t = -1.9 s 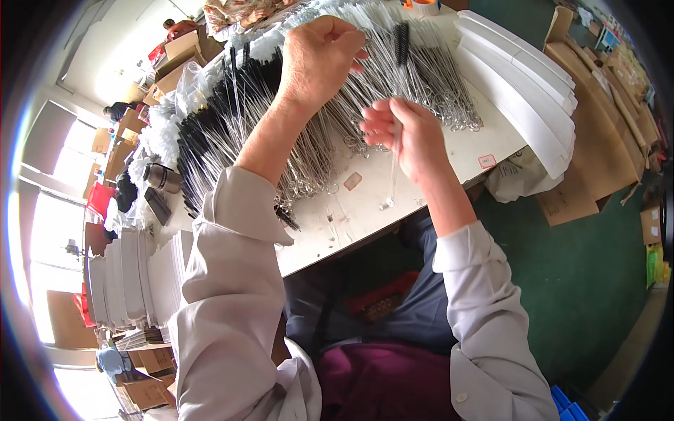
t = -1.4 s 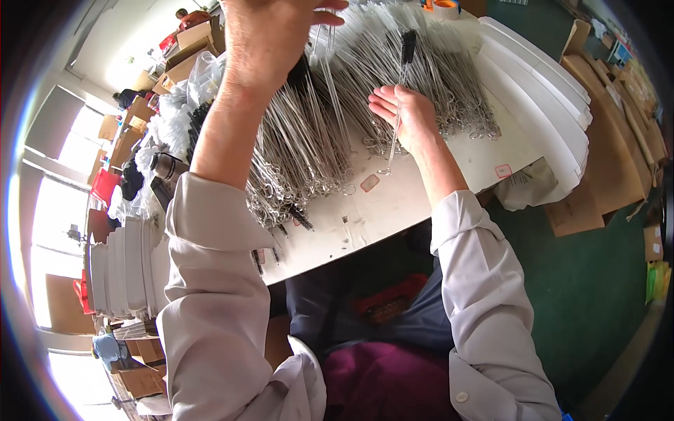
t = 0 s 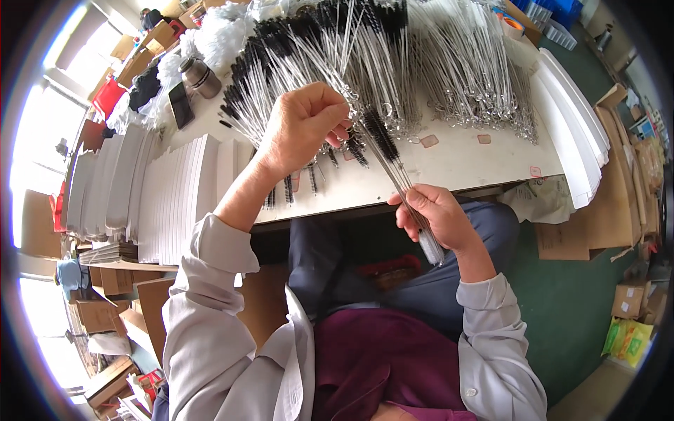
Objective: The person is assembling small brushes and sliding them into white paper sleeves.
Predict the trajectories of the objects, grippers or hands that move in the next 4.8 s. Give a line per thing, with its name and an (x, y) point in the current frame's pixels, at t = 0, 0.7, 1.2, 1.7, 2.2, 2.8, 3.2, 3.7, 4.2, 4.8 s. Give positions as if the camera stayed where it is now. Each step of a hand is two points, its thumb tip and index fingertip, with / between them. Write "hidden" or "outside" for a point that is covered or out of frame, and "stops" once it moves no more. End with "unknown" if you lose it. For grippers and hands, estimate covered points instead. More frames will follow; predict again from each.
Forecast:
bunch of wire-handled brushes: (394, 177) (379, 192) (355, 210) (328, 253) (335, 253) (337, 248) (340, 250) (346, 248) (374, 249) (409, 249)
white paper sleeve box: (225, 181) (225, 181) (227, 202) (207, 199) (215, 204) (224, 208) (228, 208) (242, 211) (275, 224) (306, 274)
left hand: (343, 105)/(345, 110) (261, 196)/(243, 193) (238, 225)/(226, 229) (230, 195)/(234, 177) (240, 197)/(248, 180) (248, 199)/(258, 190) (251, 199)/(264, 189) (275, 207)/(288, 198) (328, 240)/(341, 237) (348, 277)/(346, 255)
right hand: (410, 188)/(392, 204) (401, 218)/(394, 232) (377, 230)/(372, 245) (356, 265)/(359, 282) (358, 261)/(366, 278) (358, 257)/(371, 268) (366, 256)/(378, 269) (355, 251)/(366, 269) (345, 250)/(362, 241) (359, 274)/(379, 254)

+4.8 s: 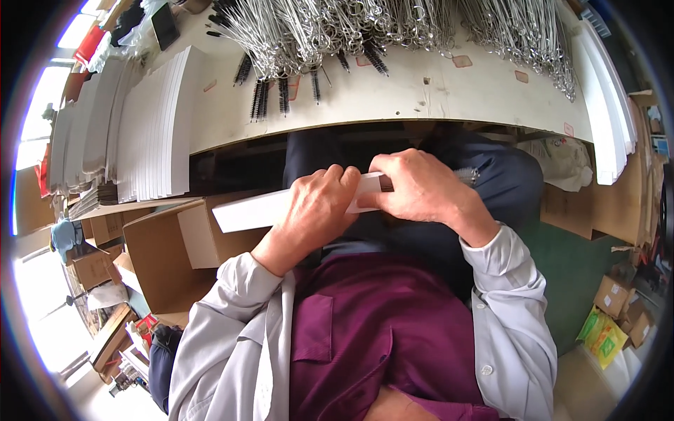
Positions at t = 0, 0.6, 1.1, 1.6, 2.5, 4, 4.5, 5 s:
bunch of wire-handled brushes: (427, 181) (390, 175) (384, 174) (388, 167) (377, 173) hidden hidden hidden
white paper sleeve box: (300, 203) (323, 205) (330, 205) (334, 204) (337, 206) (348, 200) (349, 204) (353, 209)
left hand: (349, 207)/(350, 180) (361, 202)/(350, 182) (360, 203)/(345, 184) (362, 205)/(345, 185) (362, 209)/(344, 192) (376, 208)/(365, 164) (374, 212)/(369, 171) (375, 216)/(372, 177)
right hand: (364, 204)/(389, 183) (394, 145)/(402, 154) (390, 160)/(388, 158) (385, 172)/(395, 158) (378, 175)/(385, 169) (386, 192)/(382, 169) (383, 187)/(381, 176) (382, 190)/(384, 183)

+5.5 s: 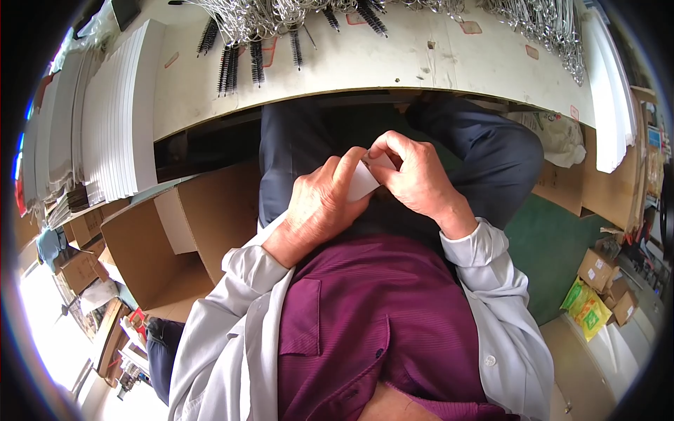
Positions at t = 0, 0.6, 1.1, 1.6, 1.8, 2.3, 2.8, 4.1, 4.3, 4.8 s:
white paper sleeve box: (342, 189) (342, 187) (344, 185) (348, 181) (351, 181) (356, 179) (354, 179) (346, 174) (337, 170) (184, 182)
left hand: (365, 193)/(361, 151) (364, 194)/(360, 151) (362, 193)/(357, 151) (357, 193)/(351, 149) (358, 193)/(355, 153) (362, 189)/(353, 152) (369, 186)/(354, 149) (360, 182)/(346, 144) (359, 179)/(342, 142) (222, 178)/(211, 163)
right hand: (371, 166)/(375, 155) (373, 162)/(372, 156) (376, 175)/(369, 171) (377, 175)/(372, 163) (372, 173)/(373, 165) (372, 168)/(364, 167) (362, 164)/(366, 162) (352, 181)/(353, 145) (357, 174)/(354, 142) (393, 97)/(390, 86)

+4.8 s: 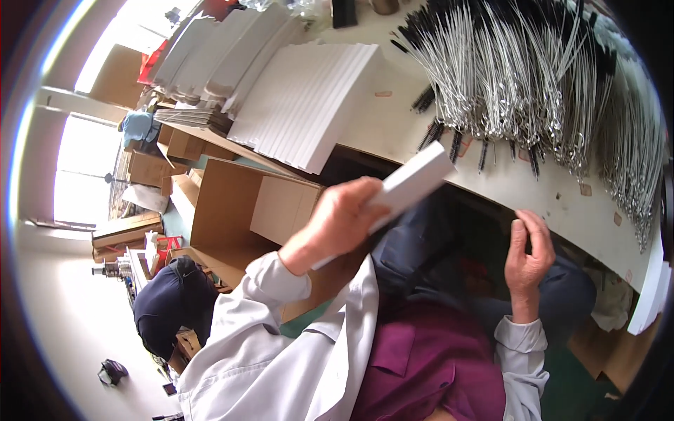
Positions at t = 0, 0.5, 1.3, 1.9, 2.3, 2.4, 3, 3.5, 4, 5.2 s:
white paper sleeve box: (390, 198) (347, 112) (353, 99) (378, 119) stops
white paper sleeve box: hidden hidden hidden (660, 254) (660, 254) (660, 254) hidden (541, 173) (487, 212) (474, 197)
left hand: (385, 209)/(383, 194) (360, 112)/(348, 108) (343, 128)/(354, 103) (396, 178)/(409, 157) (467, 254)/(483, 241) (473, 256)/(488, 243) (475, 264)/(488, 252) (523, 269)/(561, 246) (508, 247)/(545, 215) (498, 226)/(526, 190)
right hand: (521, 222)/(522, 213) (533, 202)/(533, 197) (526, 205)/(528, 201) (587, 236)/(593, 235) (632, 305)/(648, 301) (632, 306)/(647, 301) unknown

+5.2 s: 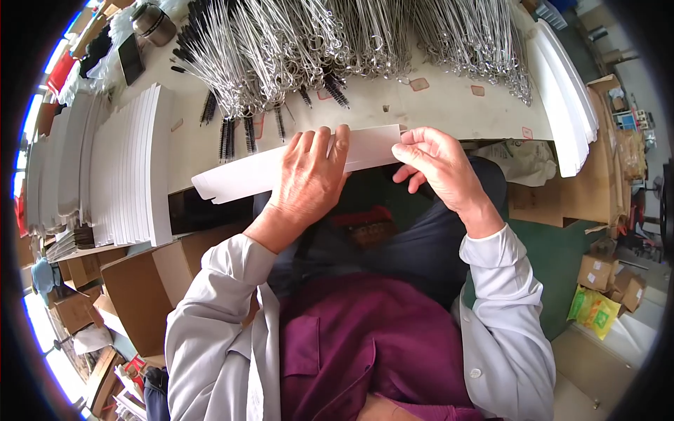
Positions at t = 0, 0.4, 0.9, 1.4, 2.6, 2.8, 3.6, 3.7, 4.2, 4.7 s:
white paper sleeve box: (303, 163) (313, 164) (317, 167) (316, 168) (339, 148) (342, 132) (361, 138) (360, 138) (365, 140) (360, 159)
left hand: (342, 174)/(345, 125) (344, 179)/(350, 135) (353, 181)/(359, 141) (358, 177)/(361, 136) (341, 172)/(336, 121) (342, 155)/(336, 107) (348, 160)/(347, 121) (340, 160)/(346, 122) (291, 171)/(303, 134) (291, 199)/(291, 157)
right hand: (397, 145)/(394, 142) (414, 139)/(403, 154) (407, 163)/(414, 177) (390, 181)/(388, 130) (401, 159)/(396, 119) (407, 142)/(401, 102) (388, 160)/(380, 118) (375, 161)/(363, 122) (428, 144)/(436, 103) (433, 148)/(424, 125)

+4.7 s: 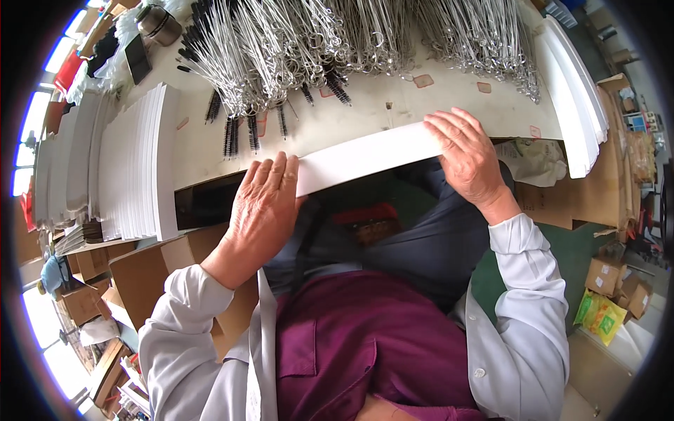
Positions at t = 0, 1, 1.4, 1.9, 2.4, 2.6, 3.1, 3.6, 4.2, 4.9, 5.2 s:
white paper sleeve box: (363, 157) (333, 200) (335, 207) (336, 213) (337, 217) (337, 219) (342, 222) (340, 221) (333, 220) (359, 151) (358, 137)
left hand: (293, 197)/(293, 155) (344, 224)/(324, 184) (350, 222)/(338, 180) (351, 223)/(344, 189) (353, 227)/(333, 188) (352, 225)/(334, 193) (354, 231)/(340, 200) (352, 229)/(337, 199) (345, 228)/(330, 197) (303, 206)/(289, 168) (307, 187)/(292, 150)
right hand: (438, 146)/(427, 123) (357, 196)/(355, 189) (348, 207)/(352, 211) (350, 210)/(357, 186) (349, 204)/(349, 208) (346, 207)/(347, 206) (353, 202)/(353, 209) (350, 205)/(352, 204) (336, 226)/(335, 197) (451, 108)/(448, 95) (463, 102)/(461, 92)

